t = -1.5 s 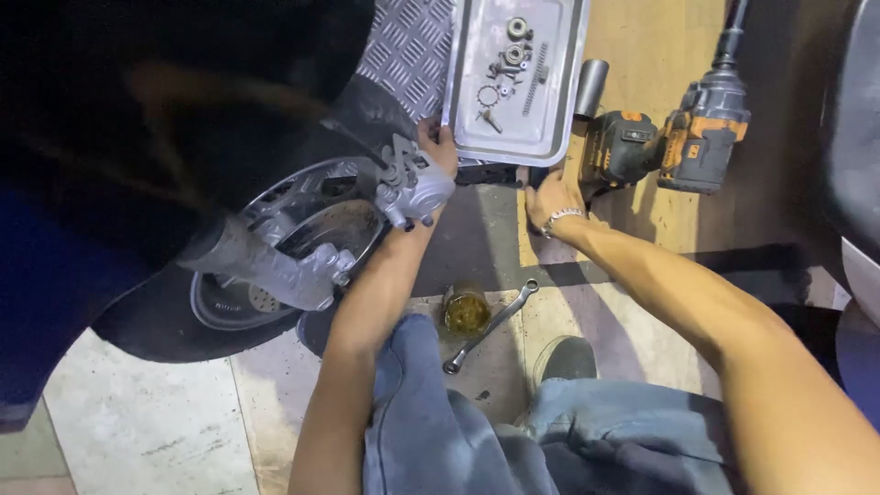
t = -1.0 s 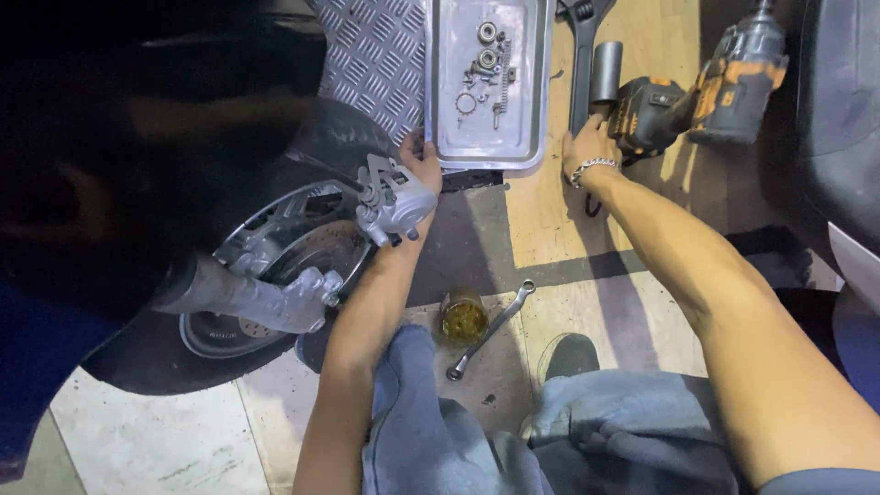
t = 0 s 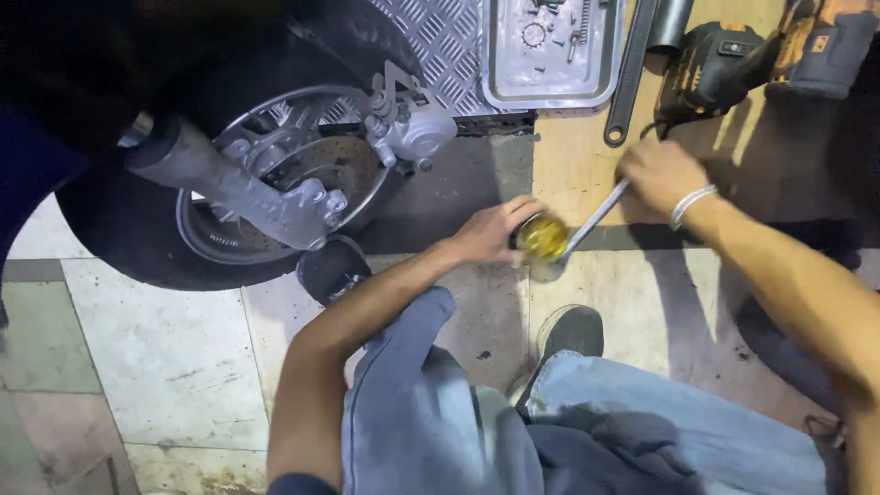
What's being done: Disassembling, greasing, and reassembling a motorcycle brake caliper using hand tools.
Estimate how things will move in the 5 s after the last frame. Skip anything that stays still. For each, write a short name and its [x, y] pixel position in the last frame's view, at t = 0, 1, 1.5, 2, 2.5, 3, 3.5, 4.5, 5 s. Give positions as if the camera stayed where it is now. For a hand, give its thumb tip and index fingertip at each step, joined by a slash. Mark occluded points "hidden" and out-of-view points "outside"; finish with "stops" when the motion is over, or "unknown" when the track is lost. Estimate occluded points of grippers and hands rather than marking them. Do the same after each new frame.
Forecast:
glass jar of yellow grease: [540, 237] [593, 193] stops
silver ring spanner: [594, 220] [636, 168] stops
red-handled screwdriver: hidden hidden hidden hidden hidden hidden hidden [233, 155] [218, 331]
ratchet wrench with socket: hidden hidden [242, 68] [242, 68] [242, 68] [242, 68] [242, 68] [171, 90] hidden
scooter front wheel with fork: [268, 176] [302, 173] [307, 162] [316, 173] [288, 174] [285, 174] [359, 186] [354, 177] [302, 174]
left hand: [523, 266]/[547, 206] [136, 301]/[151, 305] [174, 164]/[158, 154] outside outside outside [17, 46]/outside [189, 96]/[190, 89] [167, 256]/[173, 259]
right hand: [629, 172]/[623, 166] [350, 318]/[330, 302] [436, 312]/[385, 304] [334, 293]/[366, 234] [261, 236]/[274, 258] [244, 231]/[270, 258] [328, 283]/[361, 265] [453, 298]/[477, 235] [348, 374]/[311, 297]

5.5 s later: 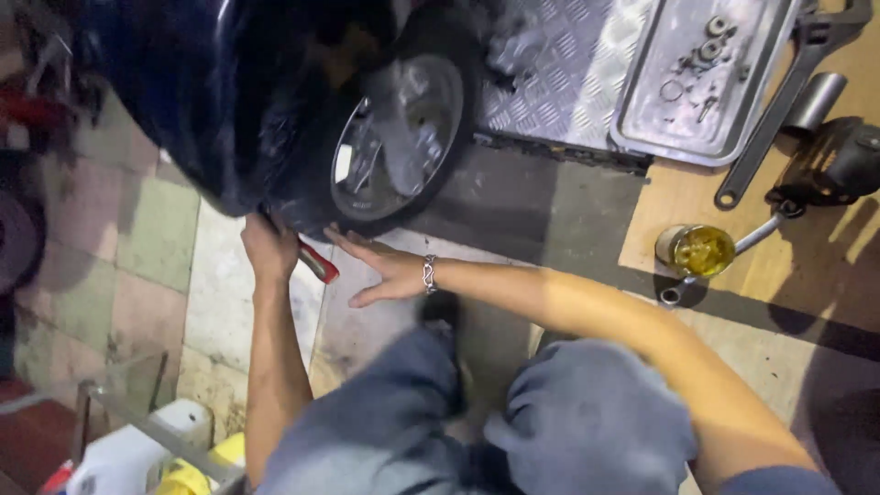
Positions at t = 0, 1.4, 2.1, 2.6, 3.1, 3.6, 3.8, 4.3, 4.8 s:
red-handled screwdriver: [314, 260] [600, 120] stops
silver brake caliper: [513, 48] [513, 48] [513, 48] [518, 80] [509, 107] [478, 124] [481, 124] [465, 135] [471, 153]
scooter front wheel with fork: [396, 138] [404, 137] [378, 145] [379, 138] [360, 137] [292, 147] stops
left hand: [272, 210]/[270, 213] [501, 181]/[501, 170] [287, 198]/[302, 224] [318, 192]/[316, 190] [352, 214]/[351, 212] [389, 205]/[390, 205] [390, 207]/[391, 206] [422, 203]/[425, 203] [447, 212]/[448, 217]
right hand: [351, 309]/[332, 233] [565, 188]/[569, 177] [519, 191]/[528, 165] [497, 115]/[529, 35] [495, 141]/[541, 127] [473, 126]/[496, 121] [478, 125]/[501, 115] [453, 139]/[476, 122] [460, 155]/[481, 132]

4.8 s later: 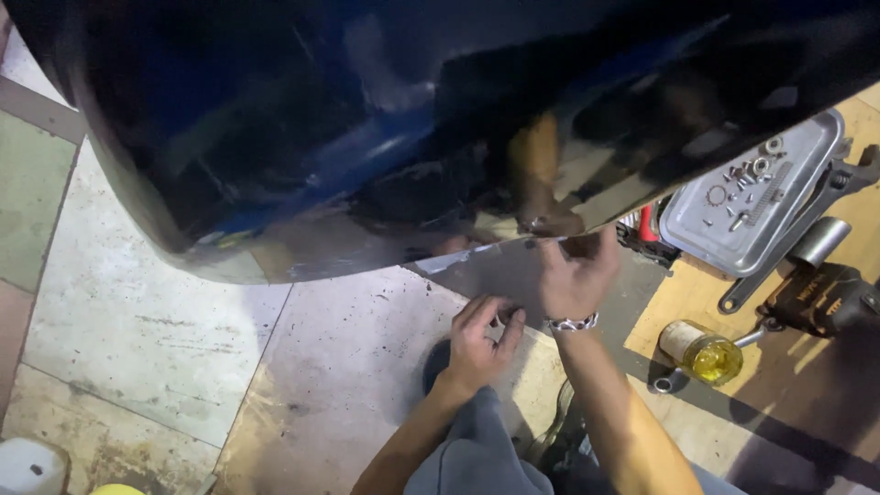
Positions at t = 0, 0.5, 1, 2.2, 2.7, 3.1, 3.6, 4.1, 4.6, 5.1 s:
red-handled screwdriver: [646, 220] [646, 220] [646, 220] [646, 220] [646, 220] [650, 186] [465, 323] [402, 419] [380, 489] outside
silver brake caliper: [567, 243] [548, 237] [558, 235] [586, 231] [650, 269] [591, 351] [510, 337] [513, 316] [371, 443] [366, 417]
scooter front wheel with fork: [424, 268] [424, 268] [422, 262] [438, 253] [412, 216] stops
left hand: [519, 308]/[517, 311] [508, 303]/[506, 304] [383, 256]/[356, 261] [379, 255]/[364, 263] [624, 249]/[630, 220] [663, 221]/[668, 196] [471, 339]/[474, 323] [408, 446]/[401, 413] outside/[359, 484] outside
right hand: [533, 228]/[574, 212] [525, 229]/[571, 205] [533, 221]/[579, 204] [541, 237]/[588, 208] [600, 281]/[653, 237] [620, 344]/[593, 290] [534, 337]/[554, 293] [538, 290]/[559, 263] [518, 338]/[447, 301] [476, 323]/[432, 282]

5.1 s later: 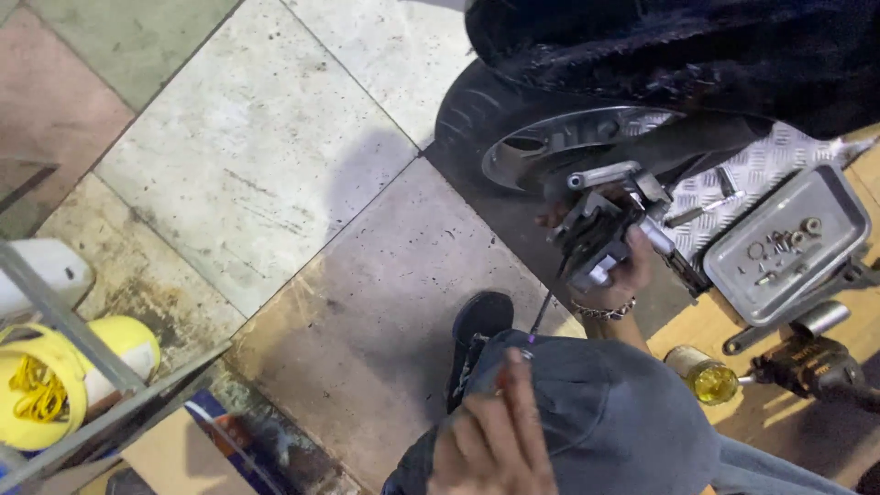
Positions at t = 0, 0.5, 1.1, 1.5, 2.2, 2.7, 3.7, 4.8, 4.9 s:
red-handled screwdriver: [523, 355] [523, 337] [539, 339] [535, 329] [529, 329] [520, 327] [486, 263] stops
silver brake caliper: [612, 227] [627, 229] [642, 234] [643, 234] [647, 241] [652, 243] [685, 216] hidden hidden
scooter front wheel with fork: [571, 148] [571, 148] [571, 148] [571, 148] [571, 148] [571, 148] [571, 148] [570, 192] [571, 192]
left hand: [506, 374]/[508, 351] [489, 362]/[505, 328] [500, 360]/[525, 329] [514, 359]/[527, 327] [503, 359]/[522, 321] [486, 360]/[515, 317] [487, 273]/[482, 254] [480, 164]/[438, 106] [483, 164]/[441, 105]
right hand: [634, 231]/[600, 193] [652, 234]/[614, 197] [672, 237]/[627, 201] [667, 238]/[631, 196] [667, 251]/[654, 213] [664, 251]/[637, 222] [663, 208]/[695, 218] [665, 182]/[692, 183] [654, 183]/[681, 188]

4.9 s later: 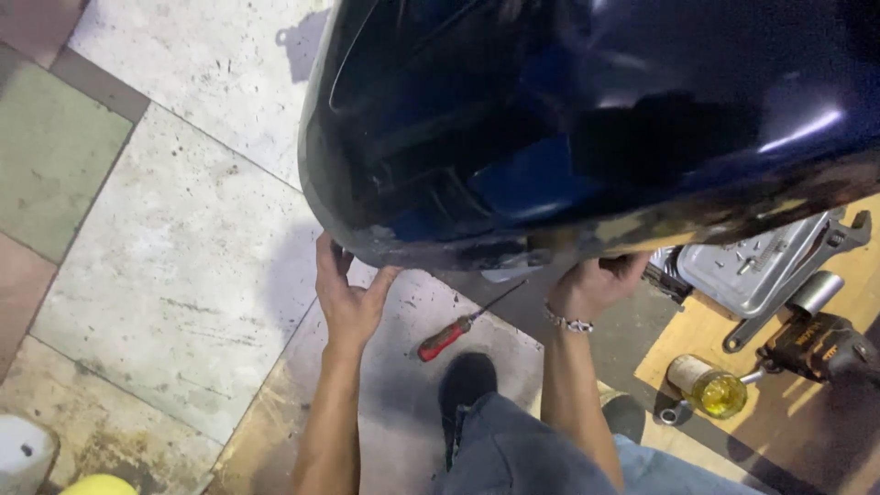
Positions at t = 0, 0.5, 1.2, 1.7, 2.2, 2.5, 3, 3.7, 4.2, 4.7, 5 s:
silver brake caliper: hidden [615, 254] [593, 252] [578, 257] [597, 250] [589, 236] [590, 235] [590, 236] [582, 235] [609, 242] [616, 242]
scooter front wheel with fork: [502, 272] [505, 269] [507, 264] [512, 265] [536, 260] [541, 255] [545, 244] [607, 242] stops
left hand: [404, 261]/[339, 218] [401, 262]/[335, 219] [451, 255]/[344, 222] [447, 253]/[363, 215] [481, 286]/[428, 263] [468, 255]/[471, 244] [469, 245]/[472, 243] [558, 245]/[564, 236] [553, 249]/[554, 241] [542, 248]/[555, 239] [550, 255]/[551, 251]
right hand: [593, 229]/[622, 227] [601, 239]/[632, 219] [570, 251]/[612, 231] [592, 245]/[608, 232] [567, 276]/[614, 222] [582, 254]/[612, 233] [577, 254]/[610, 227] [566, 269]/[618, 224] [574, 260]/[610, 228] [577, 253]/[618, 217] [592, 252]/[620, 223]

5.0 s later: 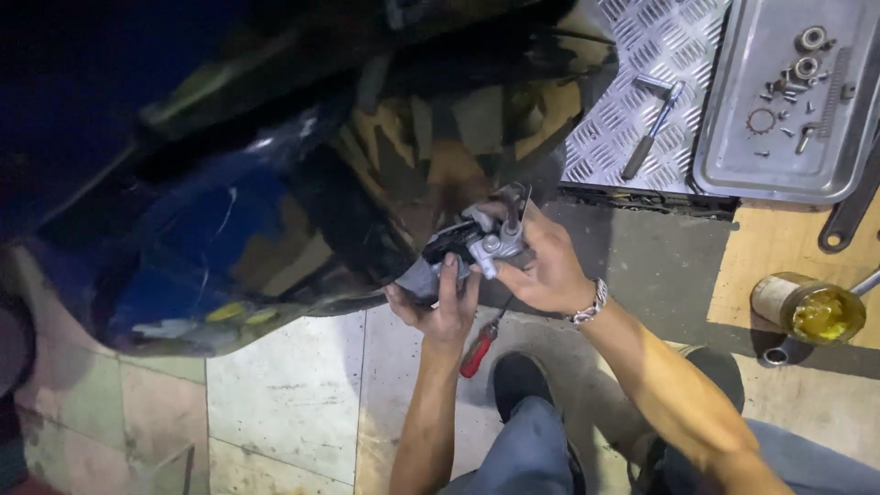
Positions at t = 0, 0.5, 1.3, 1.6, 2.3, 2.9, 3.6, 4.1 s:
silver brake caliper: [495, 239] [498, 233] [491, 237] [481, 242] [484, 230] [488, 237] [475, 236] [490, 234]
left hand: [482, 259]/[473, 259] [477, 256]/[460, 258] [470, 262]/[447, 262] [474, 259]/[474, 268] [472, 260]/[446, 252] [468, 245]/[381, 270] [461, 252]/[389, 288] [471, 259]/[383, 277]
right hand: [478, 258]/[487, 221] [490, 259]/[513, 225] [487, 260]/[506, 233] [481, 265]/[500, 242] [488, 259]/[509, 243] [491, 263]/[501, 232] [480, 264]/[498, 234] [710, 179]/[723, 156]

